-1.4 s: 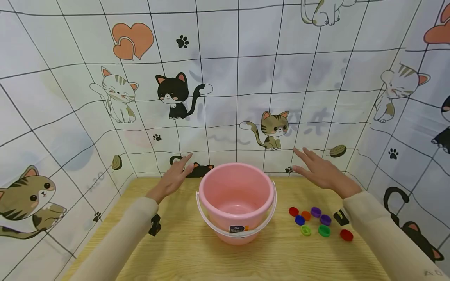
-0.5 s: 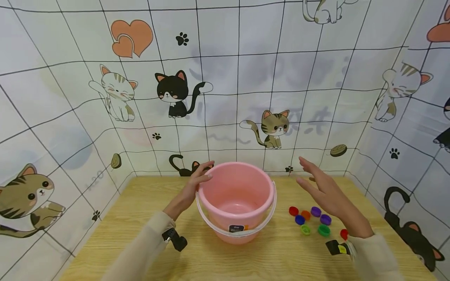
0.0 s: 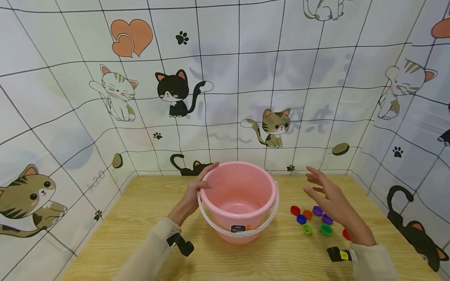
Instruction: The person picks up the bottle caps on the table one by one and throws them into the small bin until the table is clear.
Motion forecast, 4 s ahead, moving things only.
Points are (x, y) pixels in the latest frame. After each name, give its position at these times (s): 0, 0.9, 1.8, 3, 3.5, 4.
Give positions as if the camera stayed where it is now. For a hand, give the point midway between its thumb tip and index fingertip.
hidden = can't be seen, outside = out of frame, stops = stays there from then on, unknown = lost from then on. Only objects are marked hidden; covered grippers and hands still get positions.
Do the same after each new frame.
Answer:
pink plastic bucket: (238, 202) (241, 211) (241, 217) (242, 217) (245, 218) (246, 218)
red bottle cap: (347, 234) (347, 234) (347, 234) (347, 228) (346, 225) (348, 219)
left hand: (217, 174) (219, 185) (220, 188) (221, 188) stops
right hand: (308, 177) (325, 186) (348, 223) (349, 229) (349, 225) (349, 219)

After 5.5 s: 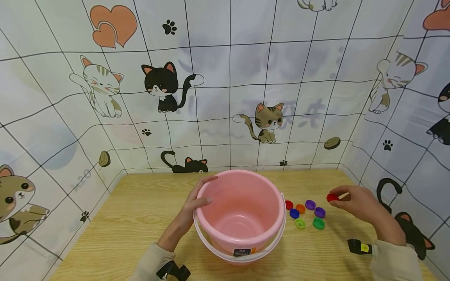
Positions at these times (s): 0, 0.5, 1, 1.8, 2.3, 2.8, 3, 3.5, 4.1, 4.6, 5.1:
red bottle cap: (333, 198) (324, 197) (319, 197) (310, 196) (305, 196) (304, 196) (304, 196) (304, 194) (304, 194) (302, 194) (299, 194)
right hand: (332, 200) (324, 200) (319, 200) (311, 199) (305, 199) (304, 199) (304, 198) (304, 196) (304, 197) (301, 197) (299, 196)

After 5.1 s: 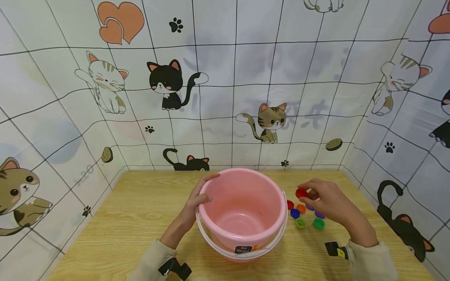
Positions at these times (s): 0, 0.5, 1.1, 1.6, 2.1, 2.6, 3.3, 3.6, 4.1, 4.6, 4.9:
red bottle cap: (301, 194) (299, 192) (295, 192) (293, 190) (290, 188) (288, 186) (282, 179) (276, 176) (266, 171) (258, 169) (254, 167)
right hand: (301, 196) (299, 195) (295, 194) (292, 194) (289, 193) (288, 189) (281, 183) (276, 180) (265, 176) (257, 174) (254, 171)

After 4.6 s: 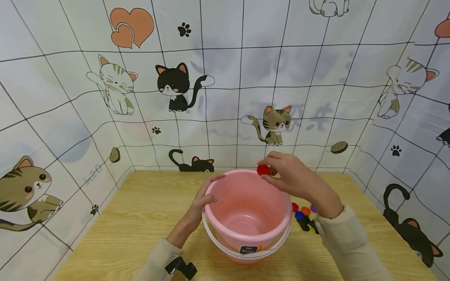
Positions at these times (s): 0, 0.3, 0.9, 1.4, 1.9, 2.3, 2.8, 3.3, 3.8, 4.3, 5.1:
red bottle cap: (263, 170) (259, 168) (254, 165) (249, 166) (248, 167) (247, 166) (248, 167) (245, 203) hidden hidden hidden
right hand: (263, 175) (259, 173) (254, 169) (249, 169) (248, 171) (247, 170) (248, 171) (249, 172) (267, 167) (294, 181) (310, 198)

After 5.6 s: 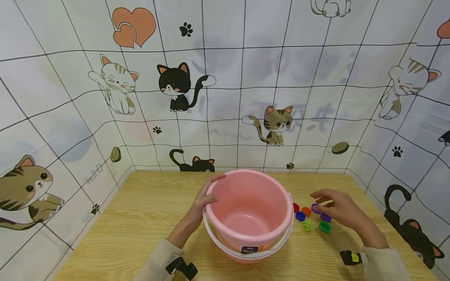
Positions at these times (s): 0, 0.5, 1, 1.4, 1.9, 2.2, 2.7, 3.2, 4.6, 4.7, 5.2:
right hand: (315, 202) (319, 206) (324, 207) (323, 210) (327, 210) (327, 210) (325, 215) (327, 216) (329, 215) (330, 215) (329, 211)

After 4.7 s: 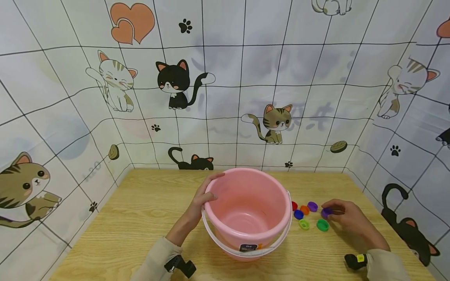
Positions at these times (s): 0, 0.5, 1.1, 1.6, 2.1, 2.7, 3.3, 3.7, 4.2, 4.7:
purple bottle cap: (326, 213) (327, 210) (326, 207) (323, 205) (319, 203) (311, 201) (306, 196) (304, 192) (299, 187) (297, 182)
right hand: (328, 213) (327, 210) (326, 207) (323, 206) (319, 205) (312, 201) (306, 197) (305, 191) (300, 187) (297, 183)

